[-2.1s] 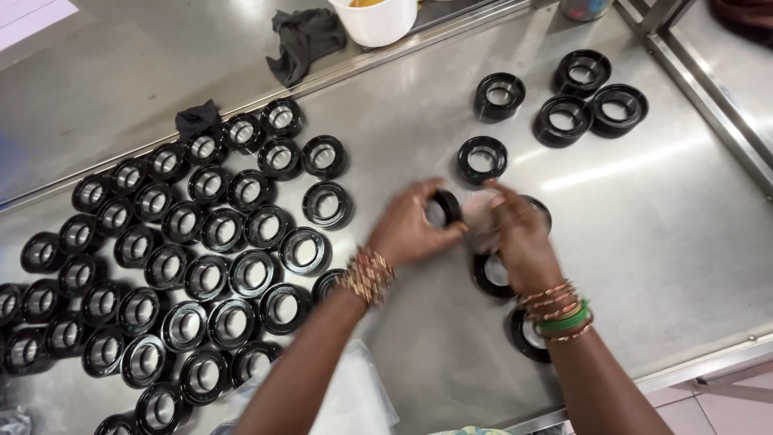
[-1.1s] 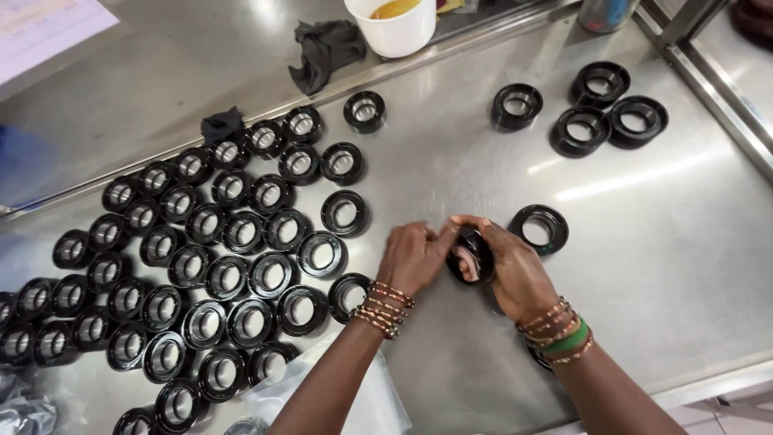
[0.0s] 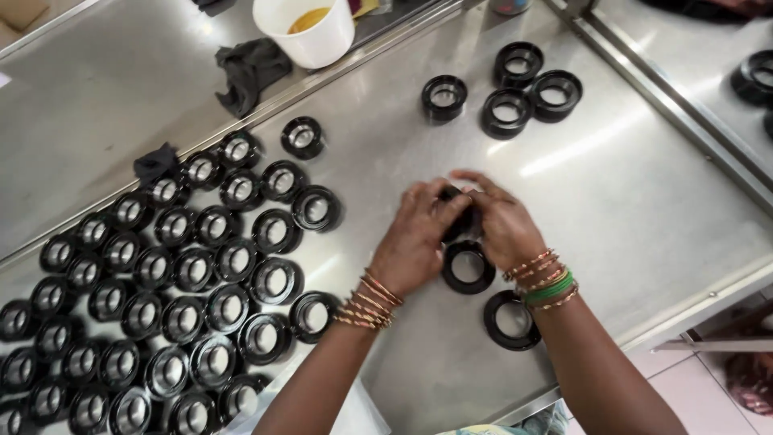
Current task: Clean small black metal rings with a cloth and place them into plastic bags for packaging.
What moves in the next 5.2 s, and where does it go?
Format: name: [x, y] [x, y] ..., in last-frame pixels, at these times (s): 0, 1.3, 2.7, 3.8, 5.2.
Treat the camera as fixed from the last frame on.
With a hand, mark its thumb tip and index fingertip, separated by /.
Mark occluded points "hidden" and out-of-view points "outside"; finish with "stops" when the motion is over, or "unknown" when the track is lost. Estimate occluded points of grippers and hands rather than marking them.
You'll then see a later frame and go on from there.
pink wiping cloth: hidden hidden [373, 330] [437, 271] [306, 243]
black metal ring: [457, 211] [190, 292] stops
black metal ring: [467, 267] [431, 262] [351, 257] [351, 257] [322, 284]
black metal ring: [513, 319] [513, 319] [434, 284] [366, 210] [342, 232]
black metal ring: hidden hidden hidden [442, 198] [380, 303]
left hand: [452, 246]/[455, 189] [454, 283]/[433, 243] [414, 259]/[390, 244] [464, 229]/[438, 176] [401, 322]/[378, 251]
right hand: [471, 188]/[461, 172] [450, 228]/[426, 232] [450, 249]/[425, 251] [502, 228]/[491, 208] [363, 191]/[361, 171]

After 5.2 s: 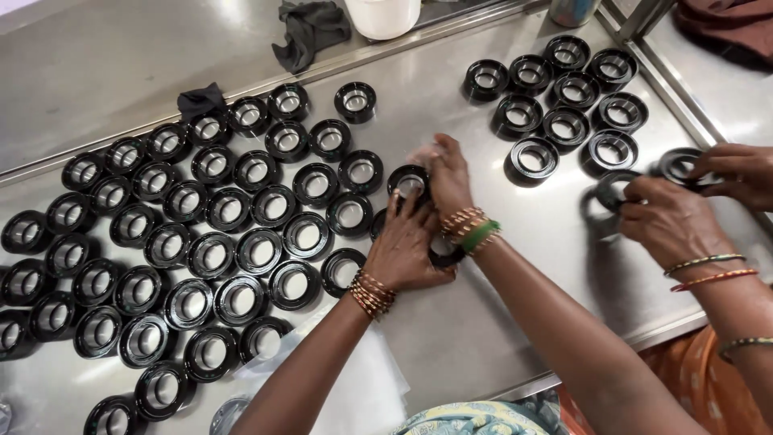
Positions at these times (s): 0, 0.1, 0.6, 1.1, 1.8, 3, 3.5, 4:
pink wiping cloth: [424, 155] [411, 147] [464, 83] [426, 69] [375, 50] stops
dark grey rag: [310, 33] [310, 33] [310, 33] [310, 33] [323, 37] [169, 357] [197, 331] [217, 285]
black metal ring: [384, 226] hidden hidden hidden hidden [203, 238] stops
black metal ring: [408, 185] [398, 180] [391, 166] [388, 170] [388, 162] [212, 190] stops
black metal ring: [444, 248] [437, 236] [434, 212] [431, 214] [431, 206] [230, 240] stops
left hand: [453, 276]/[440, 208] [447, 263]/[429, 197] [447, 244]/[422, 178] [447, 248]/[422, 185] [454, 231]/[430, 173] unknown
right hand: [434, 153]/[433, 137] [423, 139]/[422, 126] [486, 78]/[482, 49] [400, 79]/[411, 50] [320, 36]/[313, 28] [445, 89]/[445, 92] [362, 272]/[349, 258] [265, 406]/[222, 338]

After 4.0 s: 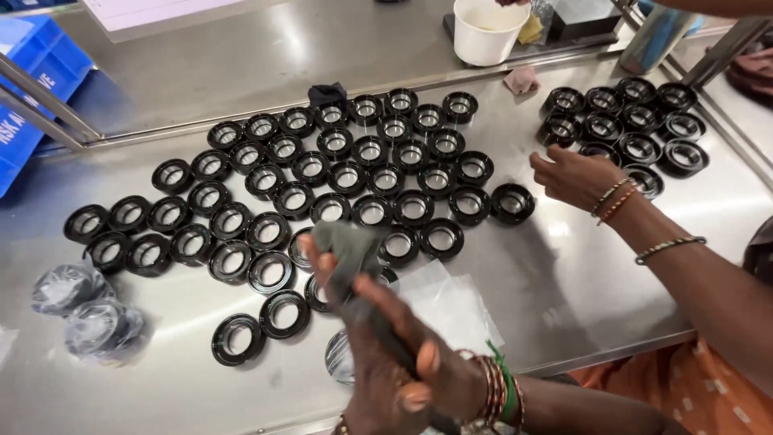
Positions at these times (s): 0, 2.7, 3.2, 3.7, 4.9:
dark grey rag: [350, 260] hidden [601, 309] [620, 329] [365, 348]
left hand: outside/[404, 352] [208, 350]/[150, 355] [206, 341]/[133, 345] [234, 334]/[172, 332] [71, 396]/[139, 343]

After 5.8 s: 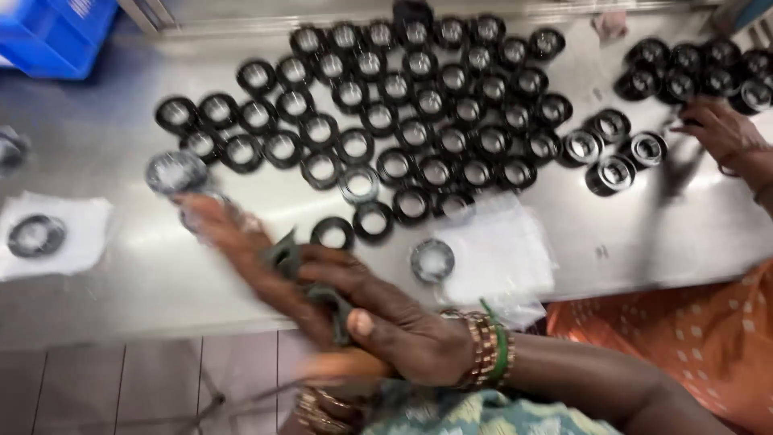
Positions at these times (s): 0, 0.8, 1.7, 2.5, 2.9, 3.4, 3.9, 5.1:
dark grey rag: [308, 284] [624, 231] stops
stack of clear plastic bags: [495, 256] [488, 223] [480, 239] [501, 241] [492, 240] [492, 246] [408, 204] [312, 294]
black ring in plastic wrap: [431, 260] [430, 238] [423, 244] [435, 241] [401, 237] [349, 296] [340, 320] [233, 309]
black metal ring: [332, 234] [332, 234] [332, 234] [332, 234] [332, 234] [332, 234] [332, 234] [365, 230]
left hand: [315, 307]/[271, 247] [449, 258]/[419, 229] [446, 261]/[415, 219] [459, 257]/[429, 232] [416, 235]/[400, 228] [363, 290]/[349, 281] [361, 309]/[343, 296] [358, 291]/[319, 268]
right hand: [360, 306]/[309, 264] [519, 250]/[536, 220] [499, 231]/[529, 198] [523, 232]/[538, 213] [516, 233]/[535, 200] [519, 237]/[534, 216] [461, 201]/[461, 198] [390, 254]/[358, 213]

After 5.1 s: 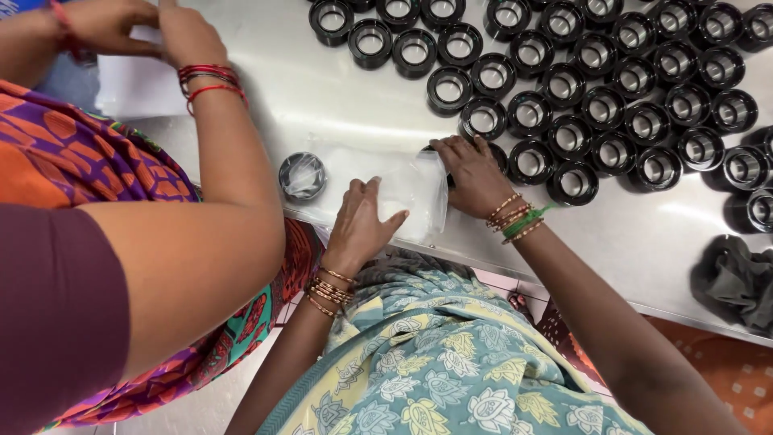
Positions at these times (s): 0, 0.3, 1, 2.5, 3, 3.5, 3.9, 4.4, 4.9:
black metal ring: [437, 163] [451, 215] [398, 181] [397, 138] [405, 132] stops
black metal ring: [489, 158] [489, 158] [489, 158] [472, 184] [475, 202] [390, 194] [371, 184] [426, 161] [442, 181]
black metal ring: [483, 120] [483, 120] [483, 120] [483, 120] [483, 120] [483, 120] [483, 120] [483, 120] [481, 136]
clear plastic bag: hidden [387, 191] [381, 198] [395, 139] [398, 131] stops
clear plastic bag: hidden hidden hidden hidden hidden [377, 209] [386, 186] [431, 158] [453, 142]
left hand: [405, 220]/[376, 182] [380, 201]/[375, 198] [376, 182]/[376, 198] [381, 155]/[392, 125] [364, 218]/[366, 212] [373, 201]/[371, 210] [357, 169]/[349, 187] [414, 148]/[416, 165] [411, 170]/[404, 143]
right hand: [449, 198]/[435, 143] [442, 240]/[454, 182] [416, 172]/[403, 177] [461, 211]/[474, 163] [459, 229]/[480, 176] [412, 189]/[397, 193] [421, 167]/[425, 163] [464, 141]/[446, 121] [441, 158]/[436, 151]

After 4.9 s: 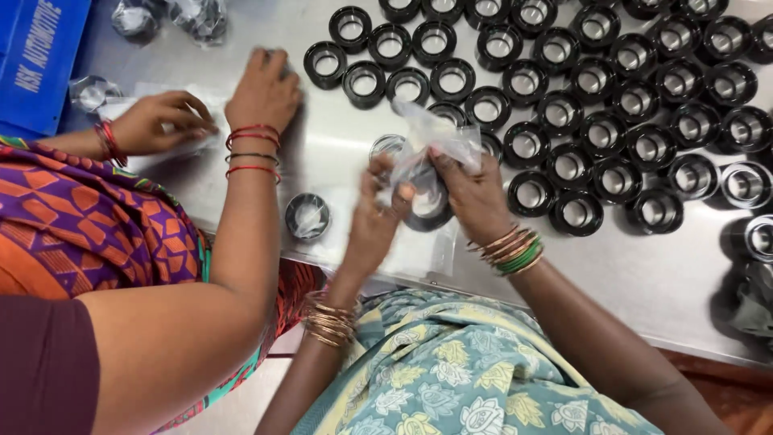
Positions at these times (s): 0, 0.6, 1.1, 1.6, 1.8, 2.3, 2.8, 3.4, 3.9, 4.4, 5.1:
black metal ring: [425, 199] [389, 153] [394, 144] [394, 144] [394, 144] [394, 144] [394, 144] hidden hidden hidden hidden
black metal ring: [470, 154] [472, 158] [467, 156] [442, 184] [409, 206] [400, 202] [410, 228] [392, 150] [387, 144] stops
black metal ring: hidden hidden hidden hidden [467, 173] [467, 173] [467, 173] [467, 173] [422, 174] [424, 155] [314, 239]
clear plastic bag: [430, 163] [389, 153] [394, 144] [394, 144] [394, 144] [394, 144] [394, 144] hidden hidden hidden hidden
clear plastic bag: hidden hidden hidden [405, 226] [398, 222] [412, 196] [407, 215] [393, 150] [387, 144] stops
clear plastic bag: hidden hidden hidden hidden hidden hidden hidden hidden hidden [397, 220] [414, 191]
left hand: [401, 188]/[395, 162] [383, 168]/[391, 134] [393, 249]/[386, 219] [390, 224]/[392, 227] [388, 216]/[389, 225] [379, 195]/[380, 209] [388, 192]/[412, 185] [385, 161]/[401, 130] [416, 244]/[402, 216] [410, 219]/[396, 232] [390, 186]/[385, 208]
right hand: [435, 172]/[431, 165] [457, 190]/[467, 142] [449, 173]/[485, 125] [457, 168]/[442, 168] [418, 196]/[407, 199] [420, 210]/[433, 163] [426, 202]/[411, 184] [462, 198]/[456, 170] [441, 199]/[430, 148] [444, 173]/[446, 137] [426, 187]/[440, 177]

